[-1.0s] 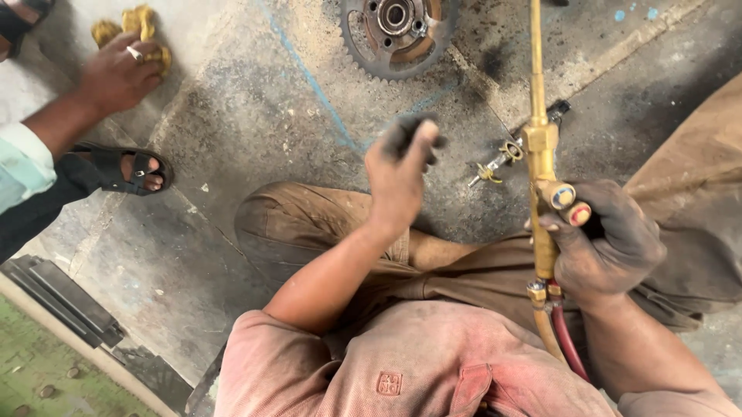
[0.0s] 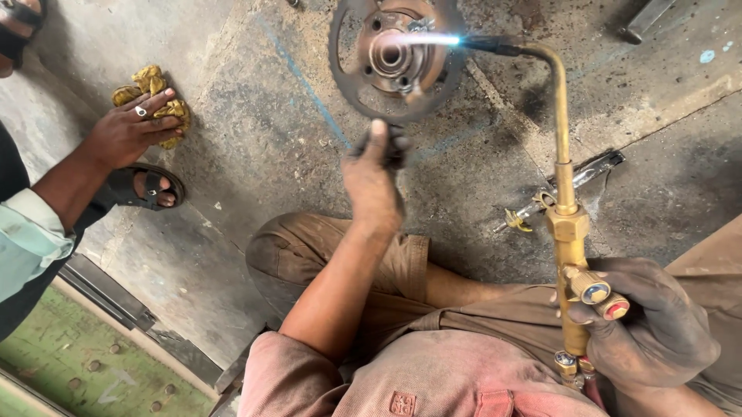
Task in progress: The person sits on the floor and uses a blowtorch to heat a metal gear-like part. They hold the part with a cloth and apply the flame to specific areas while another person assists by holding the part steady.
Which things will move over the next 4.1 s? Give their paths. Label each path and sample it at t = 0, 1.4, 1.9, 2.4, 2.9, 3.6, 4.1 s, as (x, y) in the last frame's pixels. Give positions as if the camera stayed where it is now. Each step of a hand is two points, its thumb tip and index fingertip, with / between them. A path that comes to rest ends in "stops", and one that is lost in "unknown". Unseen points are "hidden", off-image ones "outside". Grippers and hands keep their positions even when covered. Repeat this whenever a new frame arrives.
brass gas blowtorch: (567, 226) (522, 152) stops
metal sprocket with hub: (394, 56) (371, 56) stops
left hand: (380, 124)/(392, 127) (519, 227)/(538, 185) (522, 227)/(543, 183) stops
right hand: (569, 294)/(605, 272) (549, 237)/(557, 188) (547, 238)/(557, 184) (549, 234)/(560, 183) (548, 233)/(556, 182) (545, 229)/(553, 178) (551, 231)/(559, 180)

